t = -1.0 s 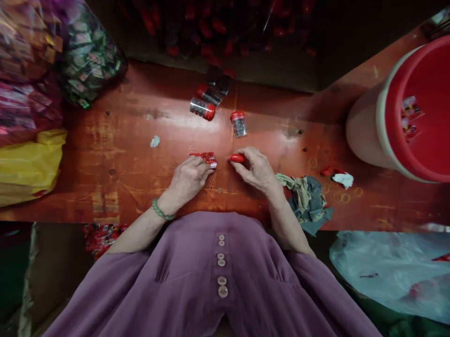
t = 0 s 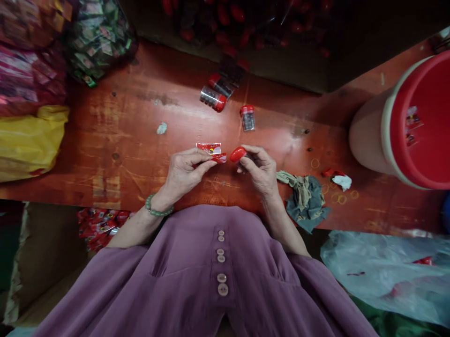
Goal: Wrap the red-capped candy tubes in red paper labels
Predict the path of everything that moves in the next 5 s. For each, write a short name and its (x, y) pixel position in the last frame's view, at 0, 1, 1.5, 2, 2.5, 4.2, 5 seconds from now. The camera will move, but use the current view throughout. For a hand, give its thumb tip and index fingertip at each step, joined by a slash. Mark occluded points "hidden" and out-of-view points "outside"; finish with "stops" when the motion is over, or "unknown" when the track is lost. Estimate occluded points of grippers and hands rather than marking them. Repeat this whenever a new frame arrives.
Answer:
red-capped candy tube: (239, 155) (227, 182) (226, 178) (225, 162) (222, 166) (212, 157) (209, 162)
red paper label: (218, 159) (215, 177) (214, 183) (206, 157) (205, 153) (194, 145) (201, 158)
left hand: (217, 163)/(219, 161) (219, 181)/(221, 183) (221, 176)/(221, 181) (219, 165)/(220, 165) (216, 162)/(217, 168) (210, 153)/(211, 160) (211, 162)/(212, 166)
right hand: (240, 158)/(240, 148) (223, 187)/(215, 179) (222, 182)/(215, 175) (221, 166)/(217, 158) (219, 169)/(218, 156) (208, 165)/(205, 145) (205, 174)/(209, 158)

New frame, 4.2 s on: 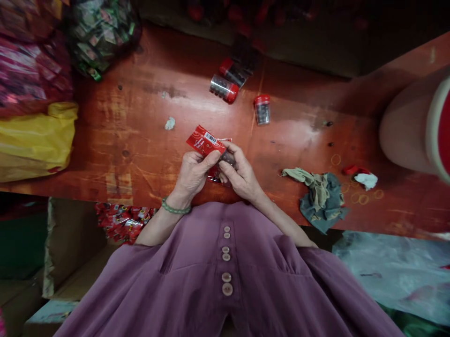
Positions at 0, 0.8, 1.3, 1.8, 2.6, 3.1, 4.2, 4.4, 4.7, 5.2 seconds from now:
red-capped candy tube: (224, 155) (221, 161) (123, 217) hidden hidden hidden hidden hidden hidden hidden
red-capped candy tube: (262, 110) (262, 110) (262, 110) (262, 110) (265, 105) (257, 134) (232, 193) (231, 192) (230, 190) (227, 178)
red paper label: (205, 142) (212, 155) (123, 217) hidden hidden hidden hidden hidden hidden hidden
red paper label: (215, 178) (217, 177) (218, 176) (220, 172) (223, 166) (220, 171) (214, 198) (214, 199) (208, 196) (207, 181)
left hand: (223, 152)/(223, 158) (224, 162)/(224, 164) (140, 220)/(135, 215) (215, 187)/(216, 172) (219, 176)/(220, 173) (212, 172)/(212, 174) (218, 198)/(216, 198) (217, 198)/(218, 200) (219, 200)/(220, 202) (217, 182)/(220, 179)
right hand: (220, 163)/(216, 141) (216, 173)/(220, 155) (224, 190)/(225, 178) (225, 180)/(218, 178) (257, 106)/(270, 101) (251, 141)/(252, 123) (230, 201)/(215, 191) (229, 202)/(216, 195) (227, 200)/(217, 195) (223, 186)/(216, 180)

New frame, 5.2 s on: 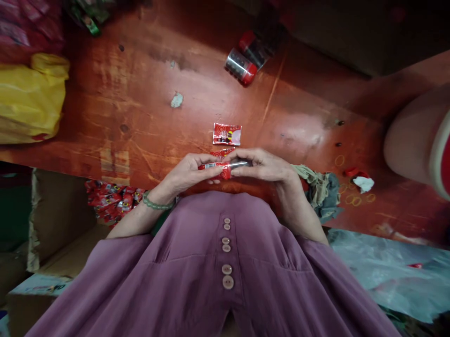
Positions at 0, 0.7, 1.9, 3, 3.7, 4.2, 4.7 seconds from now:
red-capped candy tube: (235, 167) (234, 155) (225, 151) (224, 137) (226, 136) (222, 131) (221, 129)
red paper label: (214, 168) (209, 152) (197, 134) (204, 109) stops
left hand: (225, 169)/(226, 168) (224, 156)/(223, 156) (217, 143)/(214, 144) (225, 125)/(226, 122) (225, 123)/(227, 125) (225, 121)/(220, 124) (224, 120)/(218, 124)
right hand: (230, 175)/(222, 168) (226, 159)/(219, 145) (225, 156)/(221, 143) (221, 145)/(221, 139) (222, 145)/(223, 135) (219, 141)/(221, 132) (222, 135)/(224, 123)

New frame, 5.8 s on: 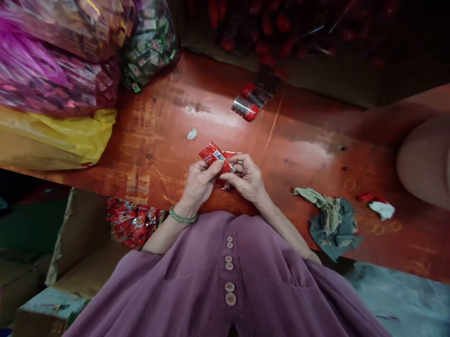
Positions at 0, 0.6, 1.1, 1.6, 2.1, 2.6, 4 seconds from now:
red-capped candy tube: (223, 163) (141, 214) hidden hidden hidden hidden hidden
red-capped candy tube: (245, 109) (245, 109) (245, 109) (245, 109) (241, 106) (263, 164) (248, 207)
red paper label: (216, 157) (141, 214) hidden hidden hidden hidden hidden
red paper label: (227, 186) (231, 183) (234, 178) (233, 182) (233, 182) (235, 183) (230, 208)
left hand: (225, 161)/(223, 164) (155, 221)/(150, 219) (229, 194)/(230, 183) (228, 183)/(228, 192) (232, 186)/(230, 191) (235, 187)/(236, 187) (238, 206)/(238, 207)
right hand: (219, 175)/(228, 164) (237, 191)/(237, 180) (236, 185)/(232, 184) (248, 137)/(246, 136) (237, 108)/(235, 102) (267, 168)/(268, 150) (242, 212)/(230, 202)

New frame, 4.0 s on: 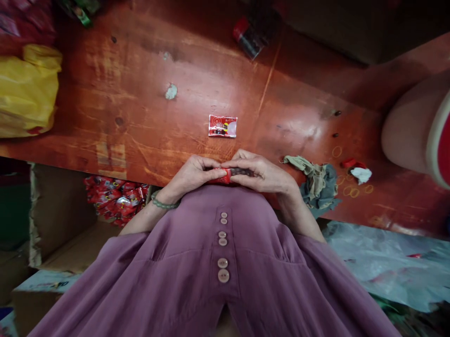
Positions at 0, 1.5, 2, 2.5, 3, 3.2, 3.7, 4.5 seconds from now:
red-capped candy tube: (238, 173) (235, 145) (235, 144) (236, 144) (239, 143) (236, 144) (235, 140) (236, 145)
red paper label: (219, 177) (207, 133) (209, 134) (208, 132) (213, 135) (212, 137) (212, 134) (214, 132)
left hand: (227, 173)/(227, 175) (223, 137)/(222, 137) (220, 134)/(221, 143) (219, 133)/(219, 142) (225, 139)/(223, 145) (226, 140)/(223, 145) (226, 139)/(225, 143) (223, 137)/(223, 146)
right hand: (231, 178)/(218, 170) (227, 149)/(223, 129) (229, 147)/(225, 132) (229, 149)/(224, 132) (231, 146)/(225, 134) (231, 146)/(224, 132) (232, 144)/(225, 131) (225, 151)/(223, 134)

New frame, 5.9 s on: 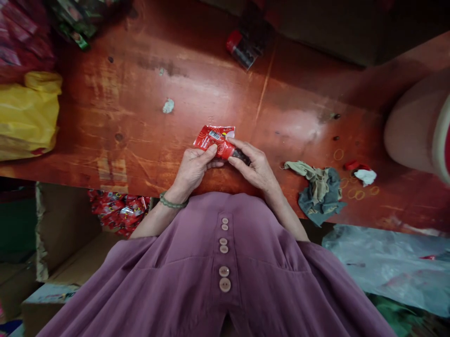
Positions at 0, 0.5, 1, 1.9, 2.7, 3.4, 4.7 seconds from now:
red-capped candy tube: (233, 153) (230, 153) (230, 156) (226, 155) (228, 163) (233, 176) (237, 158)
red paper label: (210, 140) (207, 139) (207, 145) (202, 147) (204, 149) (209, 167) (215, 136)
left hand: (222, 145)/(223, 155) (218, 141)/(219, 156) (217, 146)/(220, 158) (219, 146)/(219, 142) (217, 160)/(216, 156) (224, 172)/(225, 166) (234, 150)/(233, 145)
right hand: (229, 158)/(225, 138) (223, 157)/(225, 137) (222, 160)/(222, 143) (215, 161)/(219, 145) (214, 170)/(220, 148) (233, 183)/(232, 173) (233, 162)/(229, 152)

